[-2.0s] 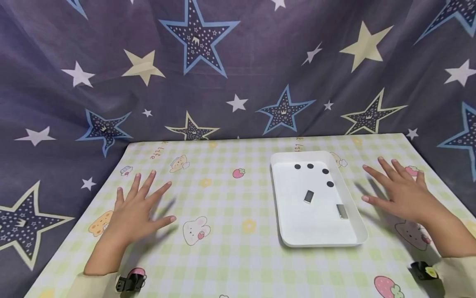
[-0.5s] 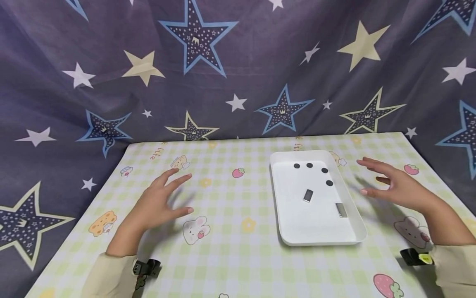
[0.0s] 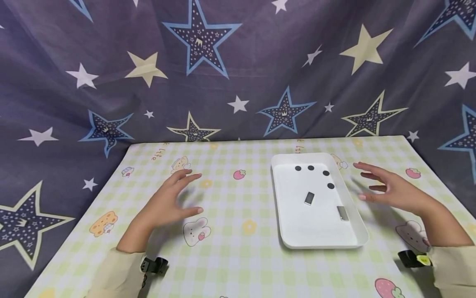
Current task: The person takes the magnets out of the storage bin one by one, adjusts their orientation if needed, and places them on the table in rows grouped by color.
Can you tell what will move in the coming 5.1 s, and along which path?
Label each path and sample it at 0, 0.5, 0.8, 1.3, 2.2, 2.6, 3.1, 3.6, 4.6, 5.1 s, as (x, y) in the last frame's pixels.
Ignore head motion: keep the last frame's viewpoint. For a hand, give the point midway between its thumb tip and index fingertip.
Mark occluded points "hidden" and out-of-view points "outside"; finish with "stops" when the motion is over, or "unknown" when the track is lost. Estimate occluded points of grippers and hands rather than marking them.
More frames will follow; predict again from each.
left hand: (196, 191) (206, 188) (211, 188) (219, 187) (227, 186) (233, 187) (241, 186) (250, 188) (266, 187) (278, 189)
right hand: (347, 179) (345, 182) (345, 181) (344, 183) (336, 181) stops

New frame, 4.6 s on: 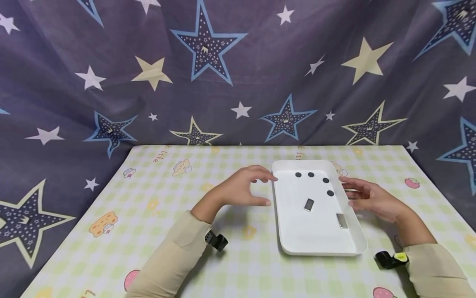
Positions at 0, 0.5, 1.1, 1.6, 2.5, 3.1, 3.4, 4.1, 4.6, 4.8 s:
left hand: (267, 191) (278, 194) (290, 194) (299, 190) (311, 187) (310, 188) (308, 194) (306, 204) stops

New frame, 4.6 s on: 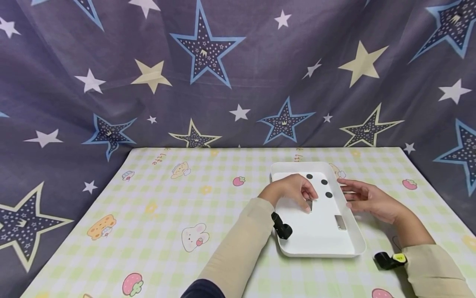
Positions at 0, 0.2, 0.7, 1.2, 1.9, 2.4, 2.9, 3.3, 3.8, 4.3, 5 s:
dark silver rectangular magnet: (309, 205) (309, 205) (309, 204) (303, 201) (298, 193) (292, 189) (279, 187) (269, 189) (258, 190) (251, 193) (245, 194)
left hand: (305, 204) (305, 205) (305, 205) (305, 201) (300, 189) (296, 186) (283, 183) (273, 184) (261, 185) (254, 188) (246, 189)

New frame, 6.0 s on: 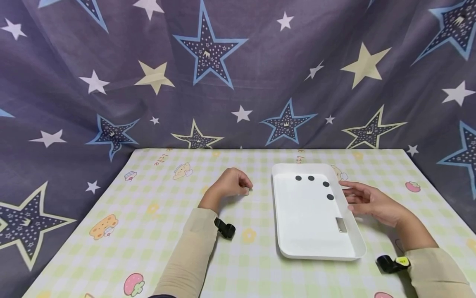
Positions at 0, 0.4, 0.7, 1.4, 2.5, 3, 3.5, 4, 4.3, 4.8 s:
left hand: (244, 190) (246, 191) (245, 191) (247, 186) (269, 173) (280, 174) (290, 175) (305, 175) (312, 178) (318, 185)

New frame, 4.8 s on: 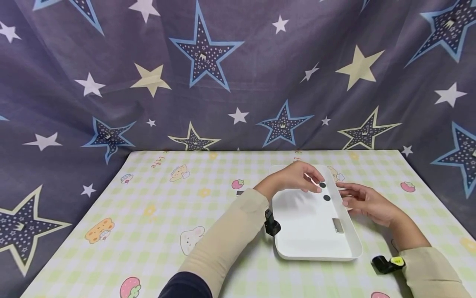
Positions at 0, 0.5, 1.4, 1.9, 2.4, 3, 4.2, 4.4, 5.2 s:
shiny silver rectangular magnet: (338, 225) (338, 225) (338, 225) (336, 224) (334, 224) (332, 224) (335, 213) (334, 208) (327, 197)
left hand: (314, 186) (319, 199) (327, 219) (330, 224) (325, 223) (323, 223) (329, 210) (327, 205) (320, 194)

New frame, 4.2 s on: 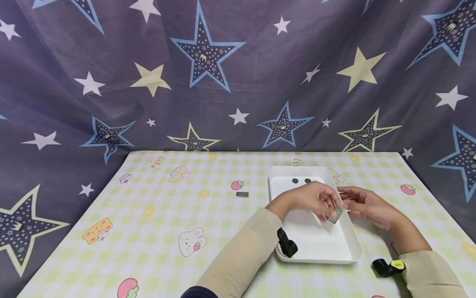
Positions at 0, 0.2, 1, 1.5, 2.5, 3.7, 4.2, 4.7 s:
shiny silver rectangular magnet: (335, 215) (334, 210) (327, 199) (311, 196) (287, 193) (258, 184) (249, 185) (238, 182)
left hand: (329, 212) (327, 208) (320, 196) (306, 193) (281, 190) (254, 180) (244, 181) (234, 179)

